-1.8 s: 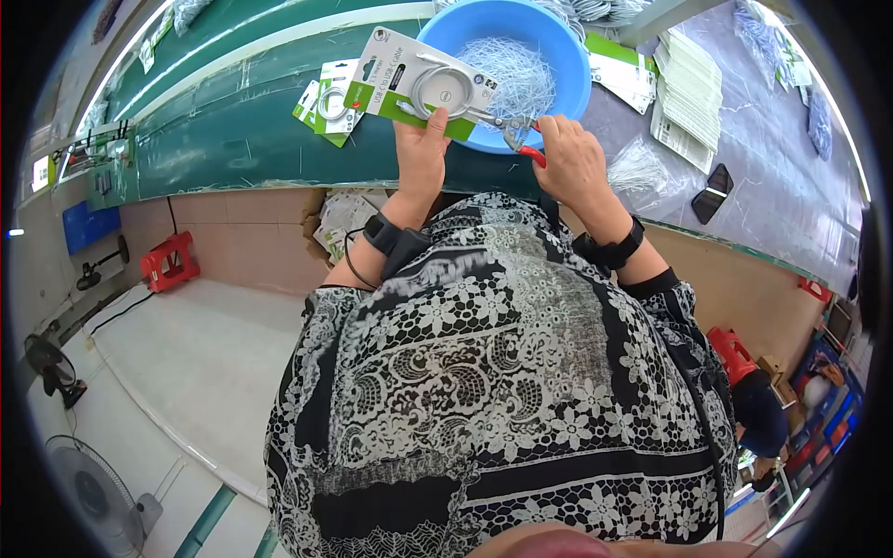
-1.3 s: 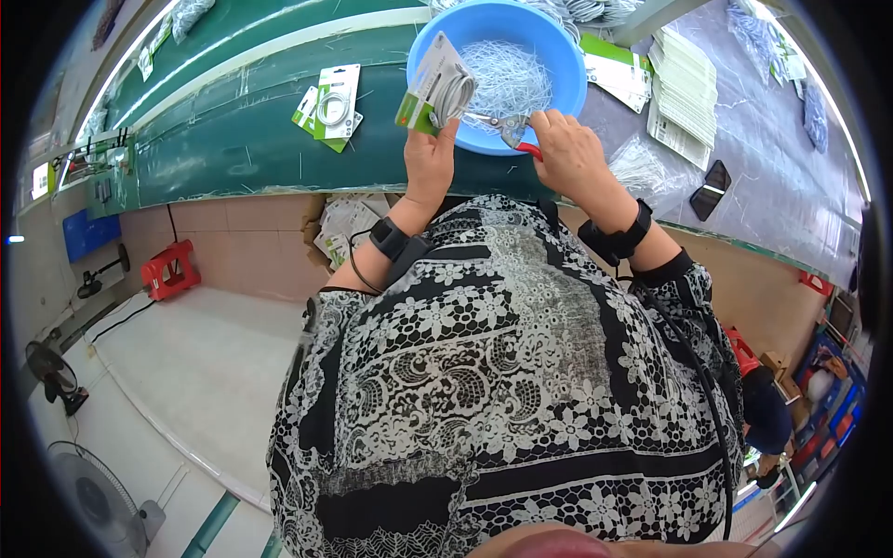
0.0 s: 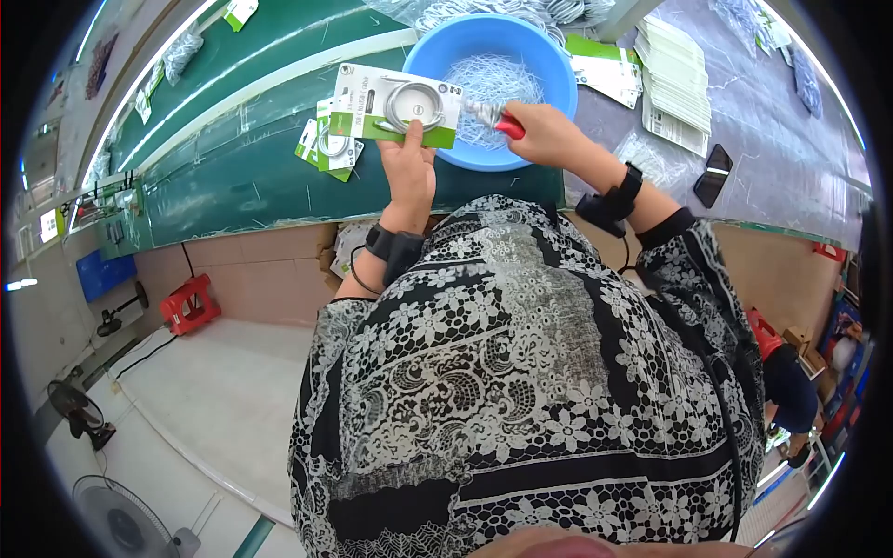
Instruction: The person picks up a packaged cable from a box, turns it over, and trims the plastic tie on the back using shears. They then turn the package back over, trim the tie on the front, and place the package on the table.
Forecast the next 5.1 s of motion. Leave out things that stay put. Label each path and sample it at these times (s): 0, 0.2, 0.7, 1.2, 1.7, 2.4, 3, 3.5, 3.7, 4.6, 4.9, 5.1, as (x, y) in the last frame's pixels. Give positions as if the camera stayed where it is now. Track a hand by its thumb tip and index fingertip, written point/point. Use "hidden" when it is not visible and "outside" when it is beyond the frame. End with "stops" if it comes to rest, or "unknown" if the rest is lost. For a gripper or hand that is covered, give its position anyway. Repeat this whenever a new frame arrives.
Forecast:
red-handled metal shears: (500, 120) (475, 101) (435, 112) (498, 94) (508, 112) (457, 131) (494, 140) (532, 157) (525, 166) (508, 159) stops
white cable on green-white card: (396, 106) (408, 97) (355, 137) hidden hidden hidden hidden hidden hidden hidden hidden hidden
white cable on green-white card: (333, 138) (333, 138) (333, 138) (333, 138) (306, 134) (342, 140) (436, 141) (458, 131) stops
left hand: (422, 120)/(399, 101) (432, 120)/(407, 98) (364, 149)/(350, 140) (329, 258)/(312, 254) (326, 141)/(314, 138) (372, 120)/(402, 99) (439, 123)/(465, 113) (456, 116)/(473, 108) (460, 116)/(476, 107) (457, 116)/(470, 107) (456, 118)/(470, 110) (457, 128)/(462, 118)
right hand: (512, 143)/(513, 123) (463, 127)/(476, 98) (446, 128)/(445, 103) (486, 119)/(502, 95) (496, 136)/(509, 105) (473, 153)/(471, 114) (508, 160)/(511, 132) (541, 180)/(544, 158) (538, 188)/(541, 164) (518, 181)/(522, 155) (509, 182)/(512, 156) (512, 183)/(515, 160)

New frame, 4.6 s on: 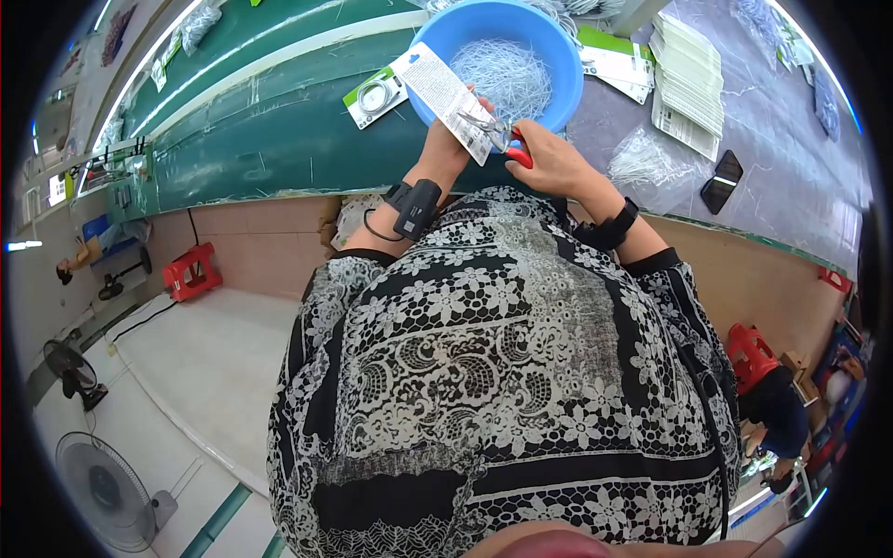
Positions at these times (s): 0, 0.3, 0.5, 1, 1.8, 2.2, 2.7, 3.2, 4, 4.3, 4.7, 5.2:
red-handled metal shears: (504, 139) (497, 140) (501, 141) (529, 123) (506, 152) (507, 154) (551, 102) (524, 105) (527, 97) (521, 98) (510, 80) (452, 93)
white cable on green-white card: (445, 102) (444, 104) (448, 105) (419, 93) (414, 107) (421, 104) (432, 60) (417, 41) (417, 38) (431, 48) (397, 47) (390, 78)
left hand: (456, 95)/(471, 88) (456, 97)/(472, 90) (456, 107)/(463, 98) (437, 111)/(435, 95) (442, 125)/(432, 116) (448, 125)/(439, 115) (439, 102)/(436, 78) (438, 90)/(426, 65) (449, 93)/(429, 69) (458, 101)/(433, 74) (434, 84)/(418, 64) (430, 100)/(427, 81)
right hand: (512, 162)/(519, 136) (503, 162)/(509, 137) (506, 164)/(512, 142) (525, 149)/(537, 119) (529, 181)/(508, 142) (533, 180)/(508, 146) (548, 130)/(549, 102) (546, 126)/(546, 95) (553, 114)/(548, 81) (550, 107)/(541, 77) (516, 105)/(515, 80) (461, 98)/(453, 70)

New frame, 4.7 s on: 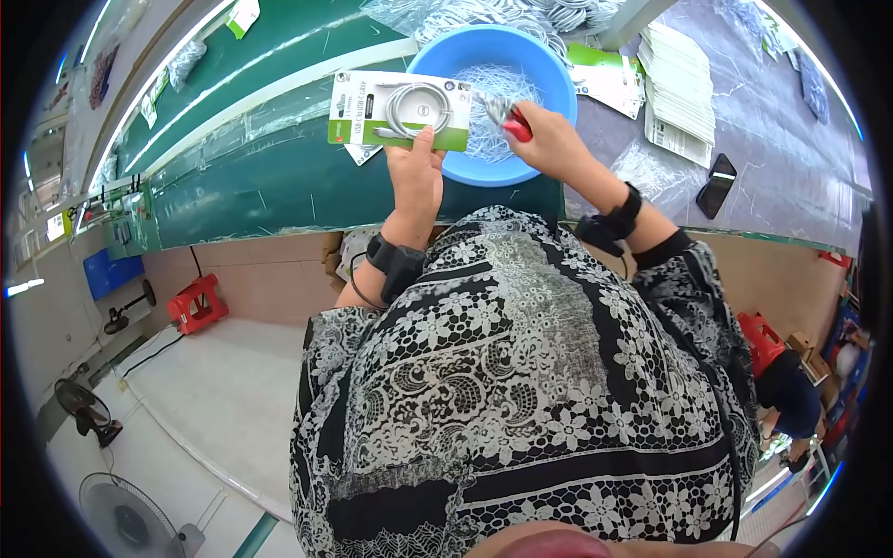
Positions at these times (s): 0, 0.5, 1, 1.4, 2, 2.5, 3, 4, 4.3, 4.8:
red-handled metal shears: (507, 116) (451, 136) (473, 111) (508, 114) (475, 135) (477, 133) (505, 145) (519, 168) (519, 169) (505, 152)
white cable on green-white card: (399, 112) (404, 134) (327, 267) hidden hidden hidden hidden hidden hidden hidden
white cable on green-white card: (364, 149) (364, 149) (364, 149) (364, 149) (273, 140) (338, 152) (428, 149) (452, 138) (451, 133) (447, 130)
left hand: (433, 129)/(415, 107) (430, 144)/(425, 124) (343, 272)/(327, 264) (356, 182)/(328, 161) (316, 152)/(364, 125) (374, 167)/(424, 123) (433, 153)/(461, 125) (449, 148)/(466, 107) (457, 148)/(465, 110) (472, 156)/(461, 112)
right hand: (513, 141)/(512, 116) (460, 140)/(450, 114) (482, 127)/(479, 107) (505, 137)/(513, 102) (471, 160)/(479, 120) (489, 154)/(491, 113) (518, 163)/(527, 144) (527, 188)/(538, 170) (524, 187)/(538, 173) (505, 173)/(520, 152)

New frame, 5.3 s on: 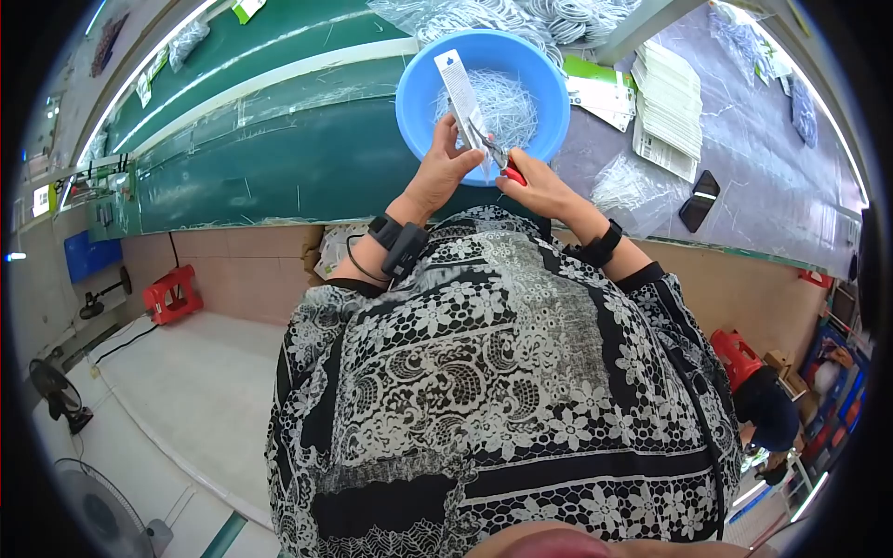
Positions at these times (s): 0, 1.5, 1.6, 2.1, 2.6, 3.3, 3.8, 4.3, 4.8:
red-handled metal shears: (502, 160) (519, 146) (522, 161) (524, 149) (508, 121) (470, 104) (503, 110) (518, 149) (493, 163)
white cable on green-white card: (465, 109) (410, 135) (415, 126) (418, 113) (437, 122) (346, 178) hidden hidden hidden
left hand: (480, 152)/(466, 110) (400, 154)/(403, 134) (404, 144)/(406, 125) (424, 138)/(419, 116) (434, 133)/(429, 117) (341, 189)/(336, 177) (310, 310)/(298, 320) (288, 277)/(290, 269) (504, 188)/(514, 186)
right hand: (498, 180)/(512, 170) (509, 169)/(523, 136) (523, 184)/(539, 149) (540, 170)/(546, 133) (507, 143)/(512, 112) (462, 116)/(469, 99) (485, 121)/(496, 113) (496, 129)/(506, 133) (478, 185)/(476, 153)

